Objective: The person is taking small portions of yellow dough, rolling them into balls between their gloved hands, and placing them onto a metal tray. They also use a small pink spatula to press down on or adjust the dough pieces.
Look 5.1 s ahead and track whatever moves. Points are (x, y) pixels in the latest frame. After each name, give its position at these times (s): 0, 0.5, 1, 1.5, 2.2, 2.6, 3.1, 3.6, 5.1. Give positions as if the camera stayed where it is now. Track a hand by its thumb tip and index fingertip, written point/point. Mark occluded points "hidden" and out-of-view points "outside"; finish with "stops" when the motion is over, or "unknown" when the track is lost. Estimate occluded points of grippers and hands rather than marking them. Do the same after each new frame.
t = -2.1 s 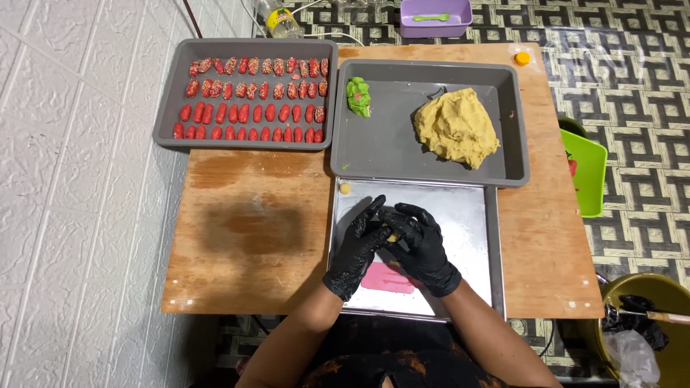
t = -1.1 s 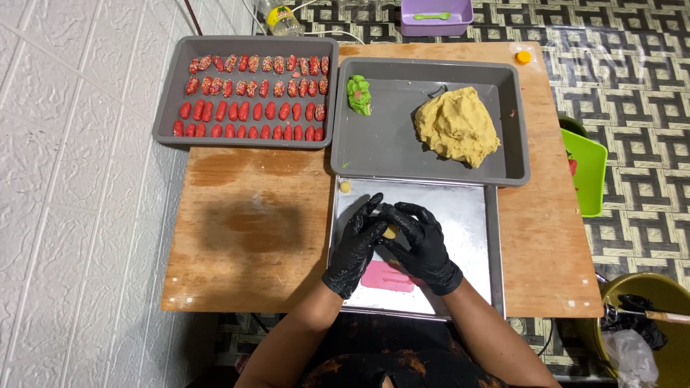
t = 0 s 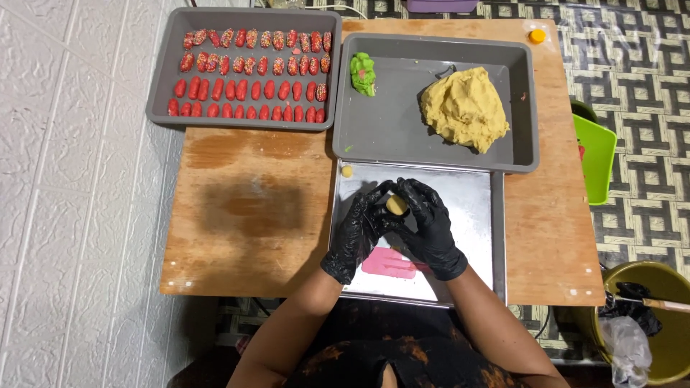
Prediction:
yellow dough disc: (396, 205) (391, 215) (391, 222) (389, 220) (392, 211) (391, 213) (392, 207) (397, 205) (397, 212)
left hand: (362, 191)/(387, 181) (389, 210)/(384, 188) (390, 210)/(385, 187) (387, 205)/(379, 181) (390, 207)/(381, 181) (385, 204)/(379, 181) (371, 189)/(379, 179) (351, 189)/(377, 178) (354, 195)/(384, 183)
right hand: (388, 218)/(401, 183) (382, 223)/(391, 185) (383, 225)/(389, 193) (383, 222)/(388, 193) (390, 217)/(394, 190) (385, 220)/(392, 191) (387, 220)/(393, 185) (385, 218)/(401, 180) (387, 225)/(401, 187)

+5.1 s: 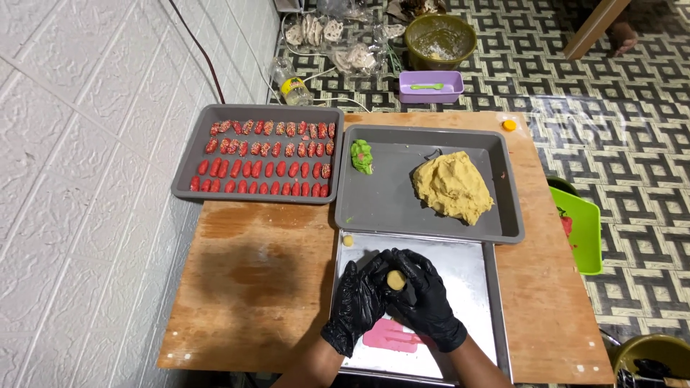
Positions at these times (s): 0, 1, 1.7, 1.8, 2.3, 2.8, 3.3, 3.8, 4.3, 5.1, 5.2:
yellow dough disc: (396, 280) (379, 261) (353, 264) (351, 263) (352, 263) (348, 264) (353, 261) stops
left hand: (354, 263)/(383, 252) (326, 245)/(370, 233) (272, 268)/(276, 243) (272, 268)/(277, 245) (273, 267)/(276, 248) (272, 269)/(276, 248) (272, 268)/(278, 247) (272, 264)/(277, 244) (277, 267)/(280, 247) stops
right hand: (386, 293)/(397, 257) (371, 273)/(384, 230) (343, 279)/(342, 241) (348, 281)/(348, 245) (348, 274)/(350, 239) (351, 288)/(341, 255) (358, 249)/(359, 237) (348, 235)/(348, 231) (358, 245)/(357, 237) (448, 210)/(445, 173) (442, 206)/(447, 178)

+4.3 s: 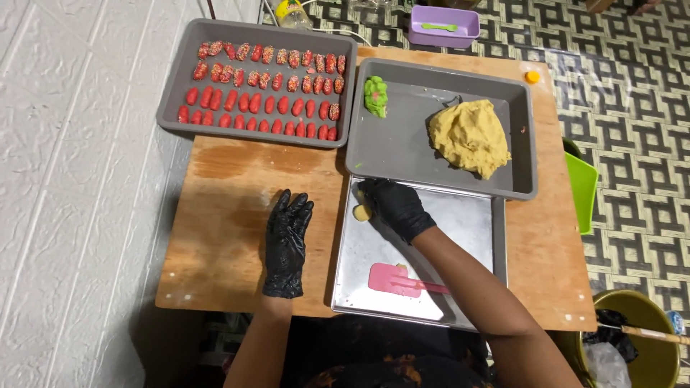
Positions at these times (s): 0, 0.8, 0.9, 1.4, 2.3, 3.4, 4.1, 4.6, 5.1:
yellow dough disc: (361, 212) (361, 212) (361, 212) (363, 212) (364, 196) (362, 191) stops
right hand: (370, 196)/(367, 187) (465, 165)/(469, 124) (459, 160)/(470, 130) (363, 228)/(367, 194) (361, 208)/(363, 185) (365, 202)/(373, 190) (374, 206)/(374, 194) (367, 207)/(362, 204) (392, 200)/(383, 196)

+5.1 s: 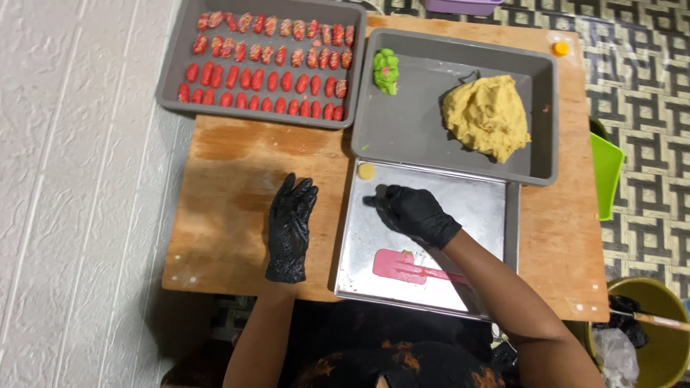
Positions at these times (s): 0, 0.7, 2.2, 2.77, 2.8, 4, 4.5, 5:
small yellow dough portion: hidden hidden (436, 190) (407, 203) (405, 202) (400, 210) (410, 210) (393, 228)
left hand: (289, 202)/(291, 179) (285, 199)/(289, 177) (392, 186)/(403, 167) (403, 201)/(407, 186) (403, 200)/(406, 184) (415, 211)/(412, 180) (388, 196)/(397, 203) (405, 206)/(405, 198)
right hand: (398, 184)/(388, 180) (467, 103)/(479, 114) (447, 198)/(429, 170) (413, 208)/(416, 198) (414, 207)/(417, 198) (449, 190)/(452, 181) (440, 193)/(443, 188) (448, 192)/(445, 185)

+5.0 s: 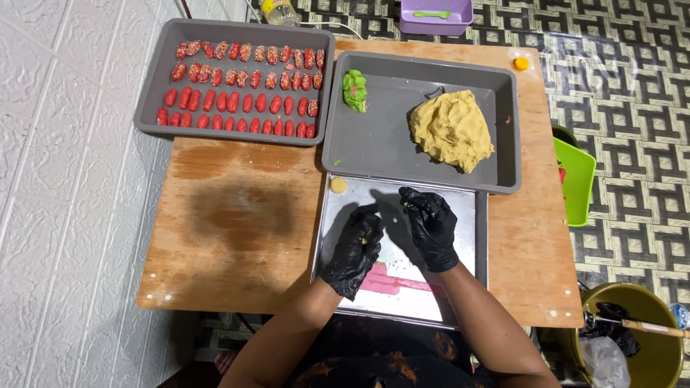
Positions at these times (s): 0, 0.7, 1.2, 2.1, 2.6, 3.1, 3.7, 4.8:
small yellow dough portion: (364, 239) (359, 223) (354, 238) (363, 221) (368, 212) (375, 214) (374, 213) (367, 213)
left hand: (375, 217)/(375, 209) (358, 209)/(367, 200) (342, 204)/(353, 234) (343, 206)/(353, 237) (367, 210)/(364, 194) (379, 218)/(371, 196) (373, 212)/(372, 201) (354, 204)/(362, 198)
right hand: (413, 202)/(409, 195) (404, 202)/(407, 197) (406, 202)/(406, 195) (404, 203)/(404, 194) (369, 231)/(378, 203) (366, 222)/(370, 206) (402, 206)/(403, 195) (373, 226)/(367, 201)

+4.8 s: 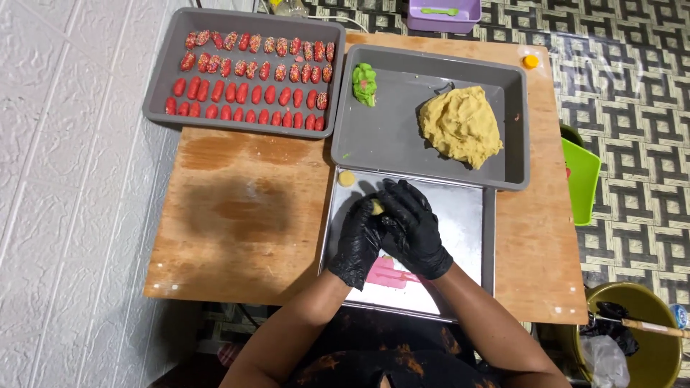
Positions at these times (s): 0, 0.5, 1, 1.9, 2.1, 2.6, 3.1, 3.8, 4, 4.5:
small yellow dough portion: (376, 207) (376, 231) hidden hidden (379, 230) (383, 236) (374, 239) (381, 221) (395, 212) (396, 218)
left hand: (364, 198)/(371, 192) (389, 211)/(388, 202) (354, 220)/(380, 207) (331, 198)/(384, 188) (330, 197)/(381, 187) (325, 194)/(371, 183) (332, 192)/(374, 184) (341, 194)/(379, 188) (370, 195)/(387, 192) (388, 211)/(389, 210)
right hand: (384, 220)/(378, 195) (407, 207)/(409, 181) (349, 269)/(349, 210) (340, 281)/(329, 224) (356, 242)/(360, 183) (359, 254)/(360, 193) (347, 261)/(344, 198) (375, 231)/(376, 204) (385, 222)/(394, 195) (385, 225)/(390, 198)

